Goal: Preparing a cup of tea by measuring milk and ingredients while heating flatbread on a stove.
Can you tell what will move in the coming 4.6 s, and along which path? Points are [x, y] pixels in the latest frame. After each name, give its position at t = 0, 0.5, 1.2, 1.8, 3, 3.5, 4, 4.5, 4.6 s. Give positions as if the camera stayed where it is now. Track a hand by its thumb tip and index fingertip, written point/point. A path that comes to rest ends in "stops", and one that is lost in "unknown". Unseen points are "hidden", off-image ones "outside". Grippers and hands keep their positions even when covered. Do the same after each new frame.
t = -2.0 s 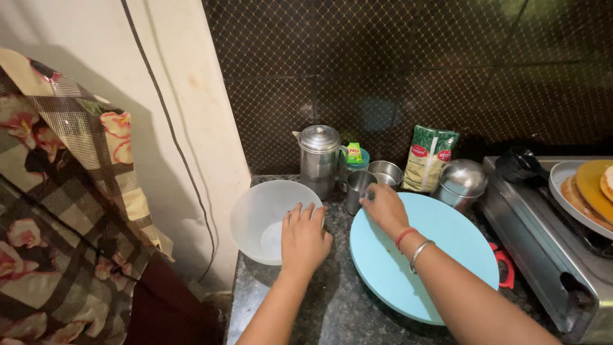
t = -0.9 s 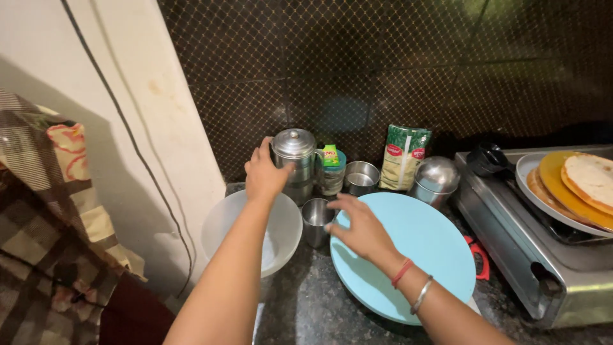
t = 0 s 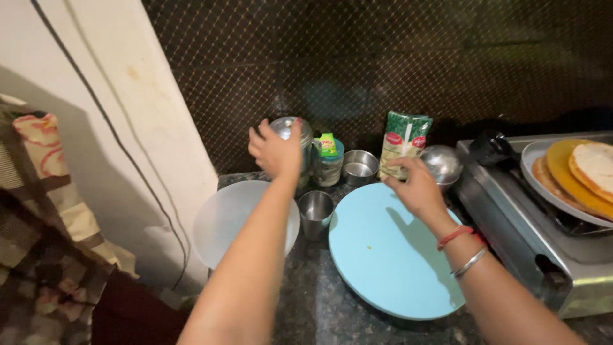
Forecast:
black measuring cup: [489, 149] [489, 149] [486, 143] [484, 140] [416, 137] [366, 156] [355, 157] stops
left hand: [299, 122]/[262, 120] [425, 140]/[420, 123] [485, 153]/[476, 143] [484, 156]/[476, 149] [398, 131]/[403, 128] [297, 128]/[280, 129] [282, 119]/[278, 132] [270, 116]/[275, 119] [271, 119]/[278, 119]
right hand: [386, 179]/[392, 164] [419, 152]/[424, 130] [476, 159]/[477, 156] [484, 157]/[478, 149] [447, 140]/[451, 136] [400, 155]/[398, 163] [389, 163]/[384, 168] stops

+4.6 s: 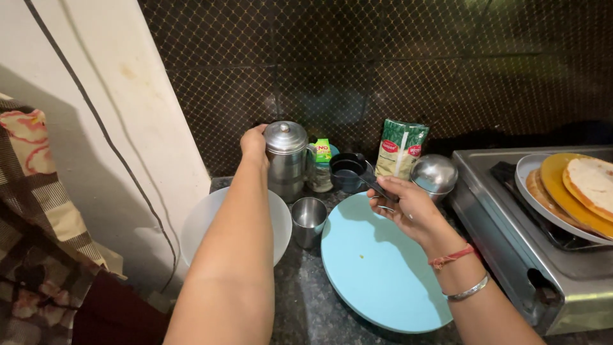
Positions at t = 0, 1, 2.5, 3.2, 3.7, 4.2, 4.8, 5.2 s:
steel tumbler: [308, 220] [308, 220] [308, 220] [308, 220] [308, 220] [308, 220] [302, 232] [369, 214]
lidded steel jug: [286, 161] [280, 159] [288, 159] [283, 161] [283, 158] [287, 129] [301, 148] [340, 173]
black measuring cup: [347, 170] [345, 172] [341, 176] [347, 175] [347, 184] [343, 180] [332, 184] [386, 163]
left hand: [263, 124]/[270, 124] [320, 159]/[312, 152] [308, 151]/[312, 155] [289, 155]/[297, 159] [273, 151]/[280, 159] [263, 107]/[269, 126] [270, 110]/[265, 141] [295, 112]/[283, 143]
right hand: [384, 178]/[376, 182] [381, 178]/[376, 184] [373, 185]/[368, 191] [380, 190]/[373, 195] [374, 204]/[368, 212] [333, 212]/[343, 210] [314, 215]/[328, 199] [384, 198]/[389, 186]

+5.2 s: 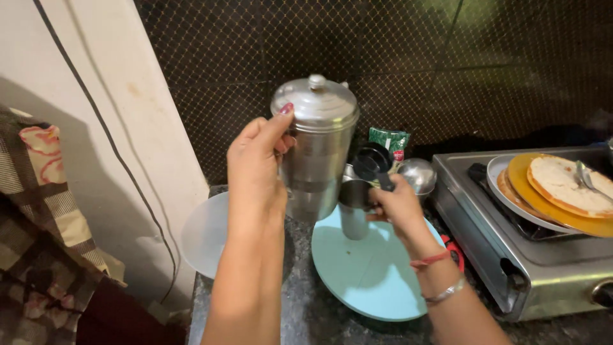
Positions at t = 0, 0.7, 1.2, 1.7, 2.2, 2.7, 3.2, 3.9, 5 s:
steel tumbler: [355, 207] [391, 241] [397, 248] stops
lidded steel jug: [315, 150] [349, 218] [346, 227] [342, 191] [343, 186] [335, 188] [324, 183] [325, 179] [333, 184]
black measuring cup: [372, 162] [412, 196] [404, 194] [400, 214] [396, 213] [394, 215] stops
left hand: [283, 113]/[274, 140] [338, 171]/[317, 196] [338, 164]/[324, 191] [363, 135]/[333, 161] [370, 142]/[341, 161] [365, 146]/[336, 161] [361, 144]/[328, 155] [367, 142]/[339, 150] [371, 138]/[337, 152]
right hand: [371, 194]/[376, 184] [406, 223]/[417, 216] [431, 213]/[429, 221] [438, 223]/[436, 231] [431, 222]/[427, 231] [429, 221]/[425, 231] [429, 224]/[429, 234] stops

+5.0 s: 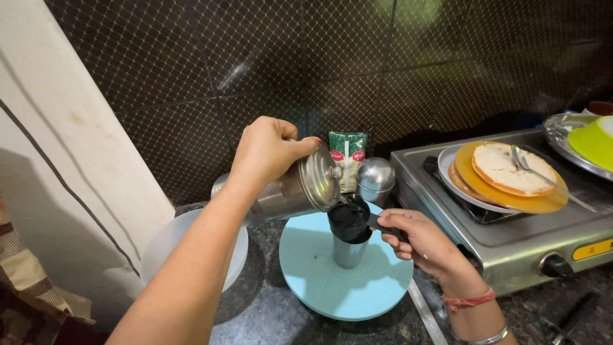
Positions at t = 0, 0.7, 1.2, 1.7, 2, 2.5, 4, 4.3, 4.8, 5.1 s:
steel tumbler: [350, 248] [350, 248] [350, 248] [350, 248] [350, 248] [350, 248] [350, 248] [350, 248] [350, 248] [343, 230]
lidded steel jug: [284, 192] [288, 190] [284, 189] [285, 191] [282, 183] [257, 169] [259, 196] stops
black measuring cup: [350, 217] [351, 217] [353, 216] [353, 216] [356, 213] [356, 211] [353, 212] [359, 210] [366, 209] [367, 209]
left hand: [315, 144]/[284, 161] [311, 141]/[286, 162] [305, 142]/[285, 162] [309, 142]/[283, 164] [282, 124]/[262, 149] [220, 125]/[225, 135] [230, 173]/[239, 181] [235, 177]/[231, 195] [352, 246]/[319, 198] [365, 249]/[339, 212]
right hand: [383, 219]/[385, 229] [386, 219]/[388, 228] [391, 217]/[387, 226] [389, 217]/[390, 227] [393, 214]/[391, 223] [394, 212]/[394, 218] [392, 214]/[390, 219] [397, 213]/[393, 217] [404, 213]/[402, 220] [406, 213]/[402, 218]

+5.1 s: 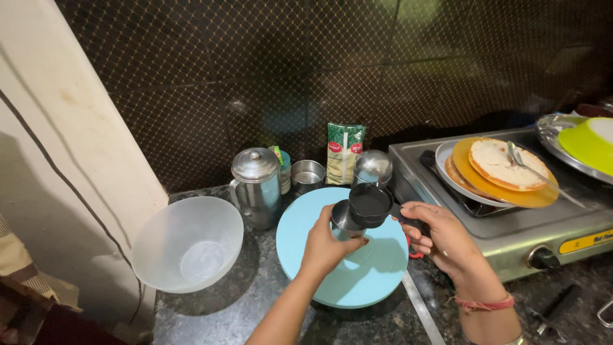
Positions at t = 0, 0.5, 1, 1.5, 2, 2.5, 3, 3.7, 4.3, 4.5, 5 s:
steel tumbler: [347, 225] [315, 216] [300, 218] stops
black measuring cup: [370, 204] [356, 200] [327, 189] [322, 185] [321, 182] [320, 180] [319, 179] [316, 170] [311, 179] stops
left hand: [366, 244]/[340, 207] [333, 232]/[304, 200] [320, 232]/[290, 204] stops
right hand: [409, 209]/[405, 214] [394, 205]/[390, 211] [357, 197]/[356, 204] [349, 194]/[345, 201] [344, 193]/[339, 199] [343, 194]/[338, 198] [342, 195]/[337, 195] [342, 198]/[340, 191] [340, 208]/[335, 190] stops

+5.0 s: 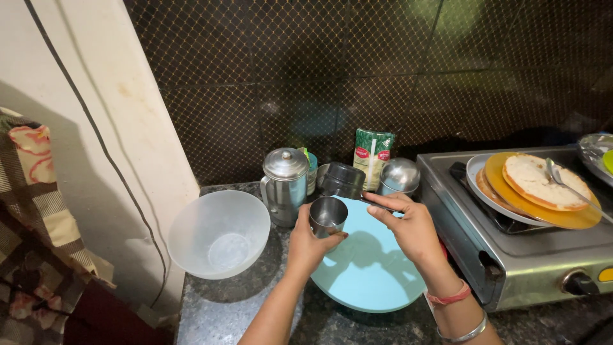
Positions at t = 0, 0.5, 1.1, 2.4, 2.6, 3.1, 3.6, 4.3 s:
steel tumbler: [329, 218] [328, 218] [319, 222] [318, 219] [310, 220] [291, 240] [289, 271] [290, 272]
black measuring cup: [344, 181] [360, 185] [365, 215] [378, 216] stops
left hand: [346, 236]/[320, 208] [348, 237]/[319, 208] [338, 238]/[309, 208] [341, 233]/[309, 207] [332, 234]/[300, 208] [315, 256]/[282, 226] [308, 285]/[277, 254] [298, 304]/[276, 271]
right hand: [371, 212]/[368, 194] [391, 203]/[380, 210] [379, 237]/[370, 237] [325, 294]/[338, 253] [324, 293]/[334, 255] [320, 288]/[330, 257] [317, 289]/[322, 247] [317, 288]/[321, 256]

